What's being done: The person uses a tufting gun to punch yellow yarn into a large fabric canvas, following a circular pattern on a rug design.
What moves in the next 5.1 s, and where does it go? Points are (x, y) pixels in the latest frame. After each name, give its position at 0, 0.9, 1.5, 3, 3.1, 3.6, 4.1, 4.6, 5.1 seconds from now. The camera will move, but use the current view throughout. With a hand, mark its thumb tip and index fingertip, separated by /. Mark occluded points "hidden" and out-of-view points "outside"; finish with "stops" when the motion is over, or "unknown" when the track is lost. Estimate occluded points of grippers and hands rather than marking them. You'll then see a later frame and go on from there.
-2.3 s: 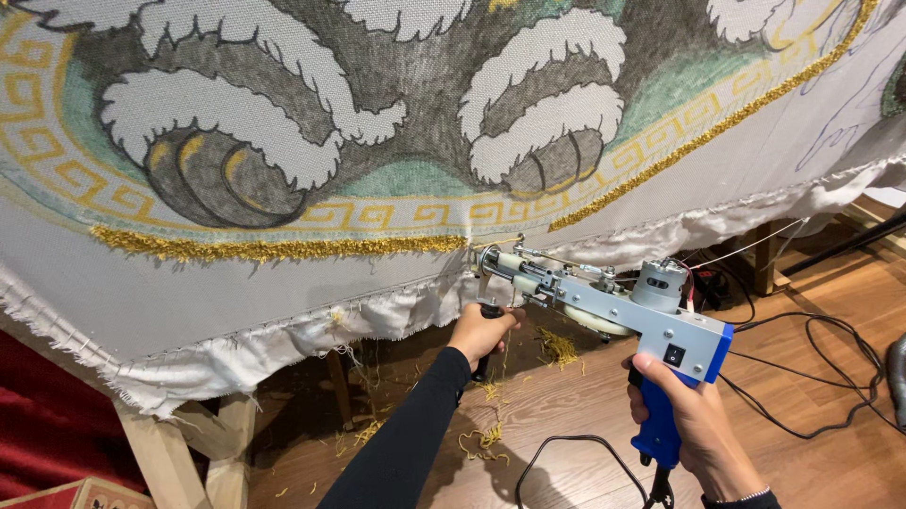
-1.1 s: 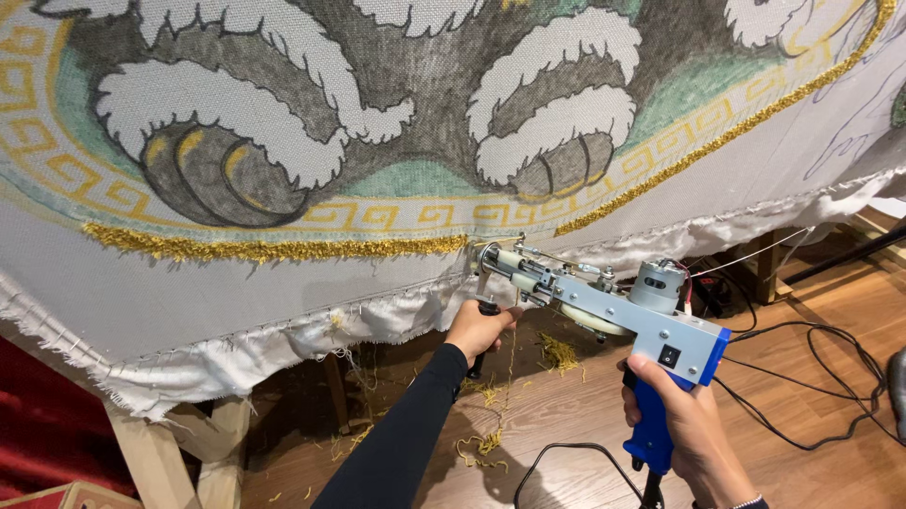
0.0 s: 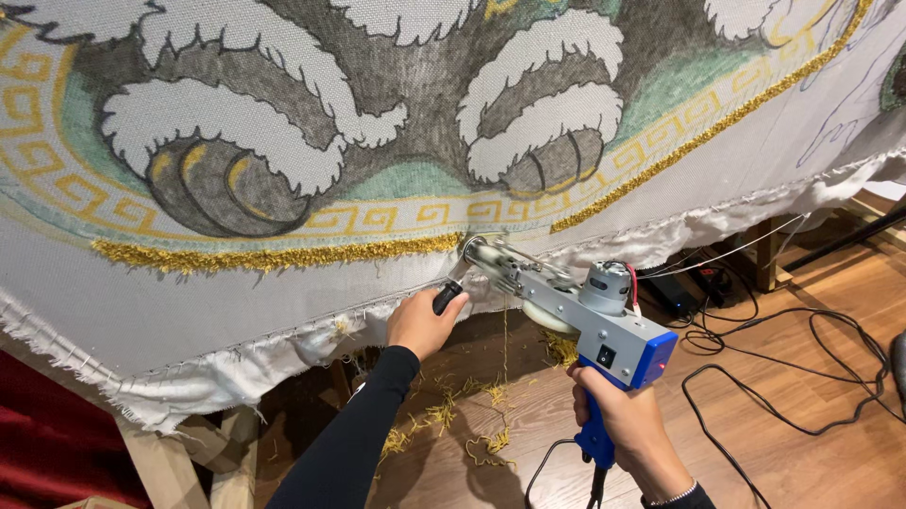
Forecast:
blue and silver tufting gun: (587, 322) (648, 308) (674, 311) (657, 312) (657, 311) (644, 308) (607, 301) (592, 304) (613, 299)
left hand: (466, 297)/(444, 319) (519, 314)/(501, 298) (545, 299)/(548, 298) (538, 321)/(534, 329) (537, 320)/(534, 329) (530, 313)/(522, 322) (501, 307)/(492, 315) (487, 295)/(478, 314) (497, 298)/(486, 303)
right hand: (578, 369)/(574, 375) (652, 367)/(630, 360) (686, 372)/(655, 366) (672, 368)/(644, 366) (671, 368)/(642, 366) (656, 364)/(630, 362) (603, 358)/(591, 356) (586, 357)/(580, 364) (610, 356)/(592, 354)

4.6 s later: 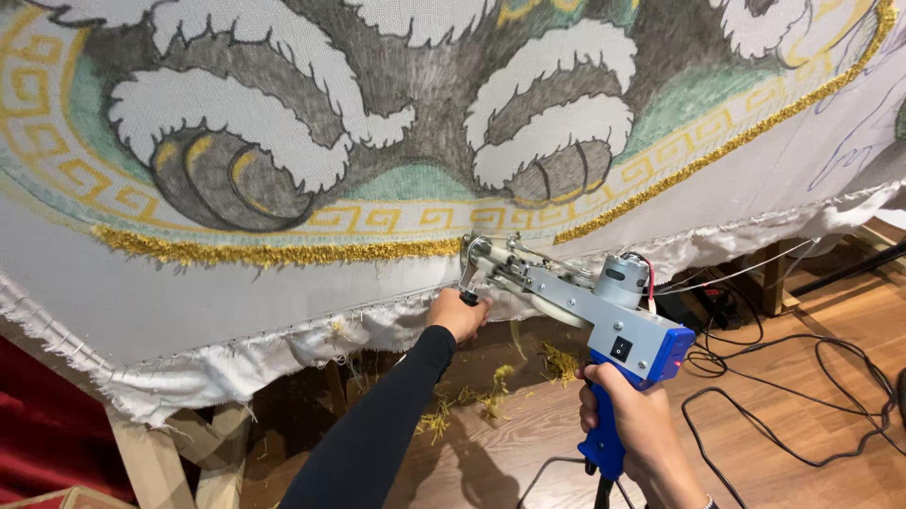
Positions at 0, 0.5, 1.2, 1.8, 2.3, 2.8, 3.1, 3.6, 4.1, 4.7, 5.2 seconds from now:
blue and silver tufting gun: (597, 314) (620, 311) (712, 319) (661, 317) (650, 311) (613, 309) (599, 318) (596, 314) (631, 308) (703, 310) (715, 313)
left hand: (490, 299)/(480, 318) (499, 302)/(488, 308) (560, 303)/(565, 302) (538, 324)/(537, 328) (537, 313)/(528, 331) (517, 305)/(511, 324) (503, 309)/(495, 316) (499, 301)/(482, 315) (521, 306)/(496, 307) (556, 285)/(561, 285) (474, 267)/(461, 271)
right hand: (590, 368)/(583, 376) (615, 369)/(596, 366) (725, 392)/(680, 378) (676, 382)/(639, 374) (662, 375)/(628, 370) (623, 371)/(601, 366) (606, 378)/(595, 368) (602, 371)/(591, 369) (643, 374)/(621, 363) (721, 385)/(673, 367) (738, 389)/(685, 369)

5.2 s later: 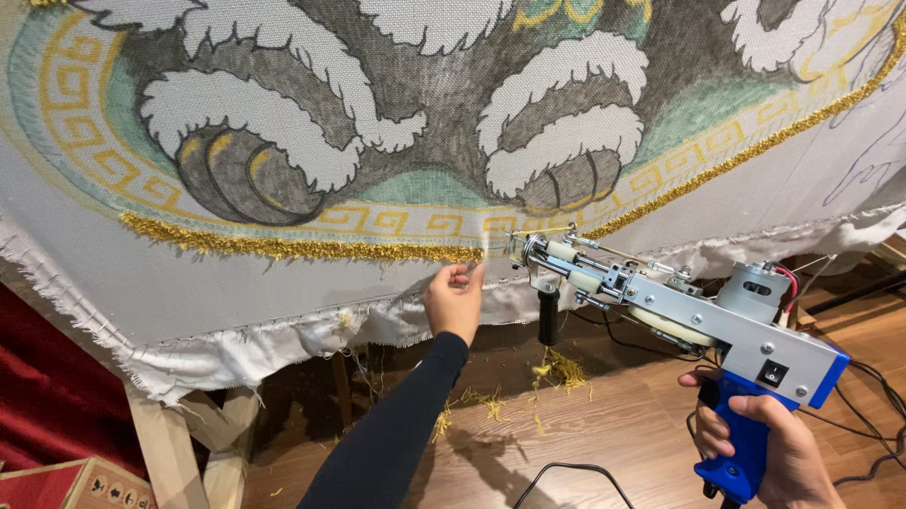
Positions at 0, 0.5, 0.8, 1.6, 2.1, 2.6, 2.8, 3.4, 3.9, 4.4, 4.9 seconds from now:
blue and silver tufting gun: (719, 327) (716, 327) (705, 331) (658, 331) (641, 326) (591, 335) (587, 330) (583, 315) (583, 301) (580, 301) (576, 299)
left hand: (481, 270)/(468, 274) (489, 285)/(488, 291) (543, 332)/(532, 295) (543, 336)/(537, 346) (537, 329)/(532, 336) (491, 309)/(478, 315) (491, 307)/(482, 317) (489, 301)/(479, 317) (489, 308)/(485, 316) (475, 309)/(472, 312) (472, 307)/(466, 319)
right hand: (738, 404)/(686, 382) (734, 405)/(683, 383) (724, 408)/(675, 389) (670, 399)/(633, 386) (651, 393)/(619, 378) (622, 385)/(624, 333) (630, 372)/(632, 319) (629, 356)/(621, 304) (625, 333)/(614, 285) (620, 337)/(607, 291) (619, 338)/(606, 293)

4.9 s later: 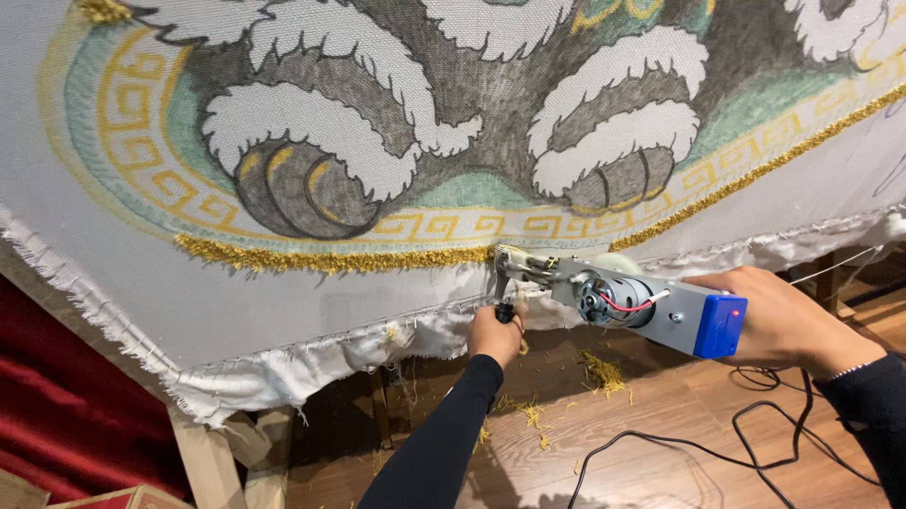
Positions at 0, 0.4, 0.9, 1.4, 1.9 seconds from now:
blue and silver tufting gun: (638, 304) (632, 300) (621, 302) (609, 305) (589, 305)
left hand: (521, 313)/(514, 326) (513, 313)/(507, 322) (504, 308)/(498, 321) (495, 307)/(488, 324) (472, 313)/(472, 324)
right hand: (697, 344)/(679, 297) (687, 345)/(679, 307) (676, 347)/(651, 295) (653, 349)/(628, 293) (638, 355)/(620, 298)

